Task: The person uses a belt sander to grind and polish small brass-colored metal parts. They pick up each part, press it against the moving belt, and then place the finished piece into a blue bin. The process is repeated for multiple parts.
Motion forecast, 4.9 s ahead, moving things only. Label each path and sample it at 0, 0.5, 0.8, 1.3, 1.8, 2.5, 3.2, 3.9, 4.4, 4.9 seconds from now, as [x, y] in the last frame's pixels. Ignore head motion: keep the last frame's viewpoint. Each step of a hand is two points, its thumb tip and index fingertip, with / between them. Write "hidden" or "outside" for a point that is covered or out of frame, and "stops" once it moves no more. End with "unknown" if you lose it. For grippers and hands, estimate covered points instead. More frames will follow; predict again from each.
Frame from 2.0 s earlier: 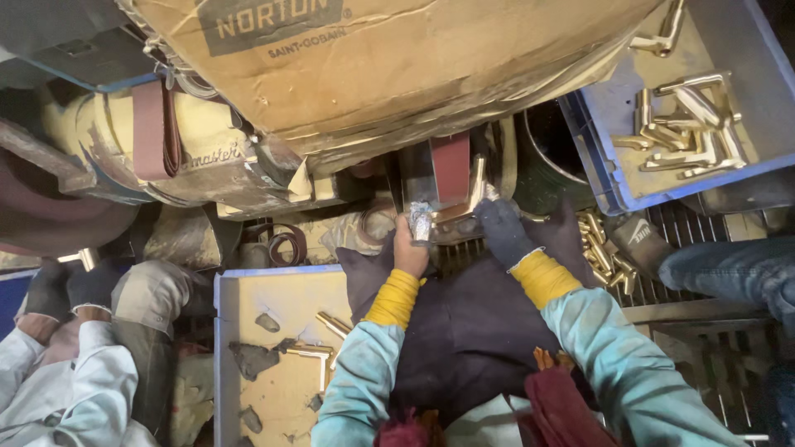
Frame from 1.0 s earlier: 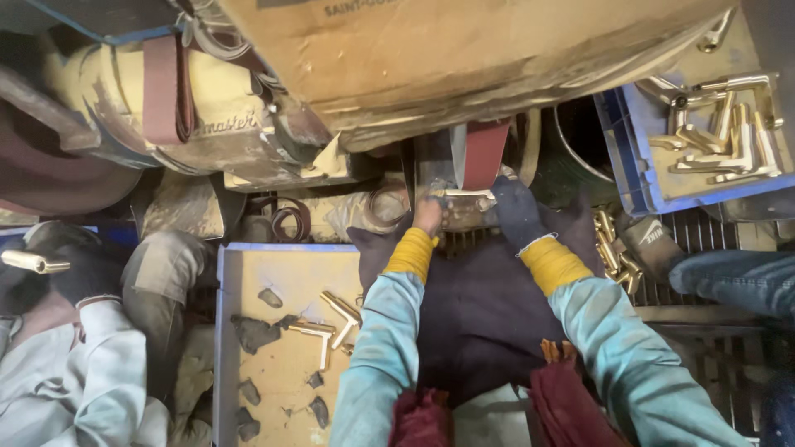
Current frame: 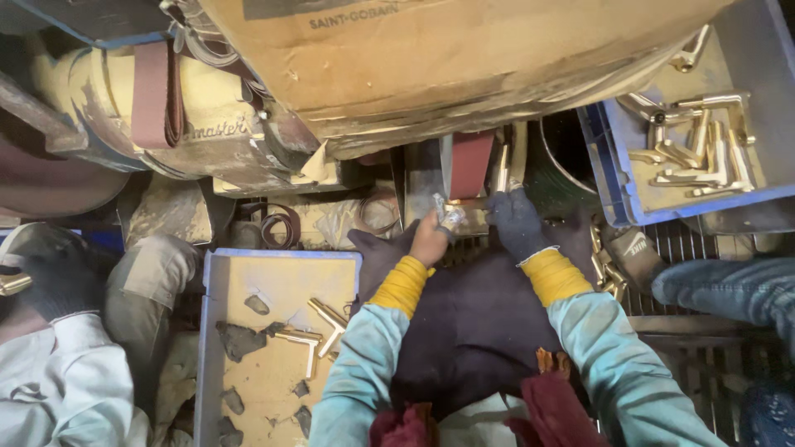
brass L-shaped lever handle: [489, 199] [498, 201] [493, 198] [498, 251] [488, 265] [499, 297] [495, 303] [508, 301] [505, 300] [393, 288]
left hand: [458, 216]/[459, 212] [466, 214]/[470, 211] [469, 205]/[473, 207] [466, 283]/[452, 247] [459, 289]/[443, 263] [514, 382]/[485, 300] [513, 376]/[487, 305] [518, 384]/[497, 317] [437, 322]/[424, 293] [346, 281]/[355, 268]
right hand: [499, 200]/[493, 204] [506, 207]/[501, 204] [505, 200]/[499, 198] [501, 267]/[495, 250] [482, 281]/[479, 246] [493, 310]/[482, 279] [492, 316]/[481, 285] [497, 314]/[490, 285] [493, 312]/[494, 285] [555, 231]/[555, 209]

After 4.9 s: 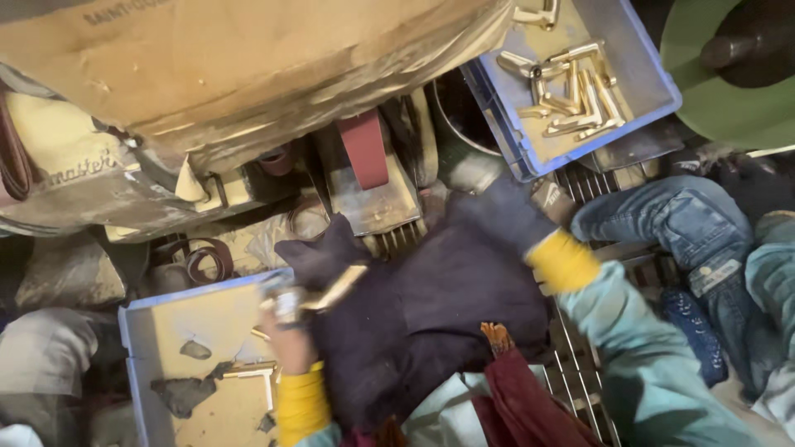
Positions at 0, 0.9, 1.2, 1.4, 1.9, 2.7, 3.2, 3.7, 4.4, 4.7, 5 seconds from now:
brass L-shaped lever handle: [330, 293] [269, 363] stops
brass L-shaped lever handle: [578, 120] [596, 115] [476, 221] [426, 237] [402, 233] [396, 200] [414, 238] [400, 192] [378, 196] [376, 198] [390, 192]
left hand: [279, 299]/[288, 283] [261, 317]/[275, 300] [407, 246]/[399, 216] [396, 233]/[398, 214] [379, 204]/[386, 196] [374, 188]/[380, 182] [382, 217]/[390, 210] [376, 204]/[381, 202] [357, 208]/[361, 208] [353, 212]/[355, 208] [368, 206]/[371, 201]
right hand: [469, 198]/[464, 178] [567, 121]/[582, 112] [475, 223]/[471, 213] [444, 243]/[434, 234] [411, 250]/[402, 232] [401, 191]/[391, 191] [426, 225]/[415, 222] [406, 205]/[406, 173] [378, 203]/[376, 176] [387, 171]/[380, 170] [399, 171]/[396, 168]

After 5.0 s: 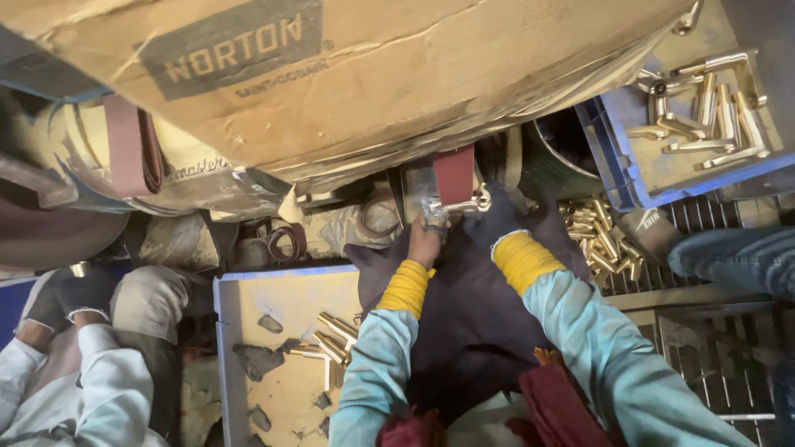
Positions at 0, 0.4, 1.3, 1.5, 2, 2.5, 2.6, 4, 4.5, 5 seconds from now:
brass L-shaped lever handle: [467, 205] [480, 209] [483, 210] [478, 201] [474, 200] [469, 201] [472, 204] [470, 210] [465, 206] [457, 204]
left hand: [442, 213]/[445, 209] [453, 216]/[458, 212] [433, 214]/[435, 209] [434, 211]/[436, 198] [435, 208]/[438, 197] [428, 215]/[428, 200] [427, 217]/[428, 207] [425, 222]/[420, 216] [418, 217]/[420, 211] [428, 203]/[441, 206]
right hand: [480, 184]/[477, 180] [484, 223]/[492, 188] [509, 206]/[504, 200] [496, 198]/[490, 199] [494, 194]/[485, 196] [490, 198]/[482, 198] [490, 209]/[484, 206] [490, 208]/[481, 209] [483, 204]/[473, 199] [480, 200]/[475, 197]

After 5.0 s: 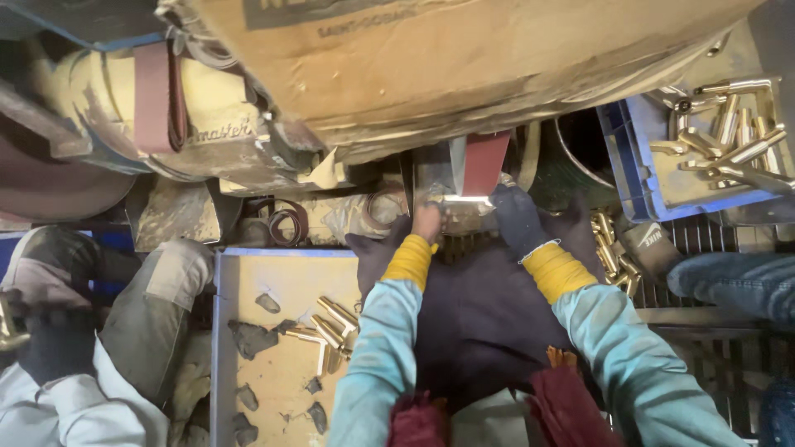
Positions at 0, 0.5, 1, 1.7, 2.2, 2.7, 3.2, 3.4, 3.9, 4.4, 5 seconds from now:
brass L-shaped lever handle: [472, 199] [500, 211] [498, 192] [509, 196] [448, 234] [327, 305] [313, 289] stops
brass L-shaped lever handle: [738, 159] [738, 159] [738, 159] [738, 159] [738, 159] [742, 158] [720, 257] [595, 295] [505, 268] [485, 245] [488, 219]
left hand: [439, 197]/[452, 201] [467, 229]/[468, 211] [475, 202]/[478, 202] [475, 203]/[478, 193] [412, 241]/[421, 233] [314, 326]/[325, 337] [337, 288]/[353, 280] [463, 263]/[474, 267] [476, 247]/[474, 222] [464, 210]/[473, 204] [464, 196]/[473, 196]
right hand: [495, 197]/[489, 194] [510, 219]/[507, 217] [505, 190]/[499, 180] [516, 200]/[507, 192] [549, 214]/[547, 196] [698, 169]/[727, 159] [671, 231]/[699, 213] [612, 257]/[603, 238] [519, 270]/[509, 250] [497, 245]/[489, 236] [499, 212]/[491, 206]

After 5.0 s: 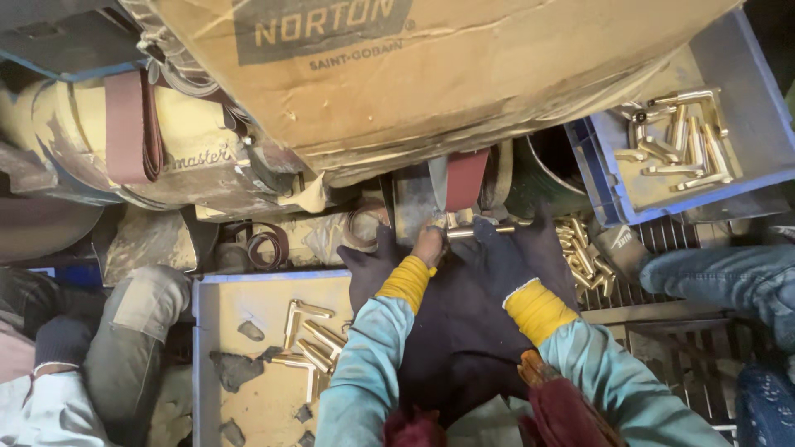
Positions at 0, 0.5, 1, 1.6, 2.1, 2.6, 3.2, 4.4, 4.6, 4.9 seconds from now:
brass L-shaped lever handle: [470, 231] [474, 230] [482, 228] [459, 213] [439, 217] [477, 203] [507, 276] [469, 207] [472, 211] [465, 209]
left hand: [445, 209]/[453, 209] [444, 214]/[452, 209] [448, 234]/[451, 225] [434, 221]/[438, 219] [419, 219]/[416, 209] [461, 202]/[460, 192] [478, 271]/[479, 249] [428, 210]/[435, 209] [425, 220]/[430, 212] [421, 220]/[424, 209]
right hand: [480, 224]/[472, 218] [480, 227]/[469, 222] [490, 217]/[479, 201] [471, 194]/[462, 191] [439, 221]/[446, 218] [475, 206]/[480, 206] [513, 241]/[503, 245] [485, 199]/[478, 204] [489, 214]/[482, 217] [480, 210]/[474, 207]

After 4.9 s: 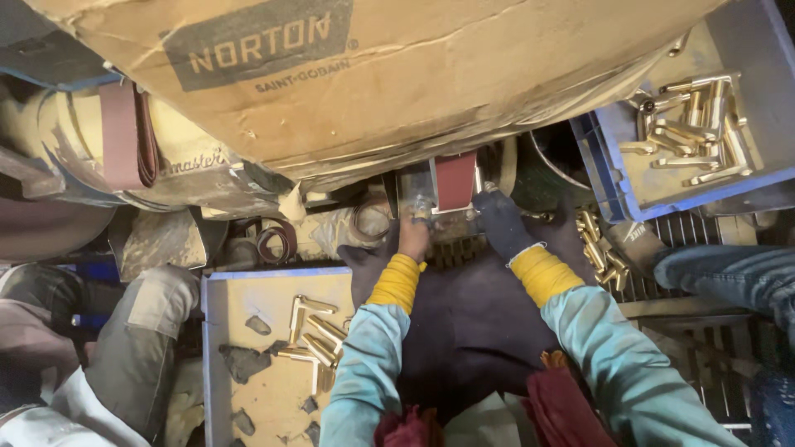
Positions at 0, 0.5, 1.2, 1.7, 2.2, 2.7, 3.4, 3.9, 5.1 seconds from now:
brass L-shaped lever handle: [466, 206] [460, 210] [455, 211] [464, 207] [459, 211] [462, 208] [484, 207] [482, 203] [362, 273]
left hand: [423, 216]/[426, 205] [419, 214]/[424, 209] [418, 220]/[419, 207] [422, 223]/[416, 218] [414, 216]/[419, 211] [427, 211]/[436, 209] [449, 229]/[452, 219] [456, 212]/[461, 212] [344, 270]/[353, 267]
right hand: [482, 206]/[476, 203] [476, 212]/[471, 211] [473, 207]/[465, 209] [479, 213]/[472, 210] [480, 205]/[471, 208] [487, 211]/[478, 213] [492, 213]/[489, 212] [493, 202]/[487, 195] [632, 150]/[635, 142]

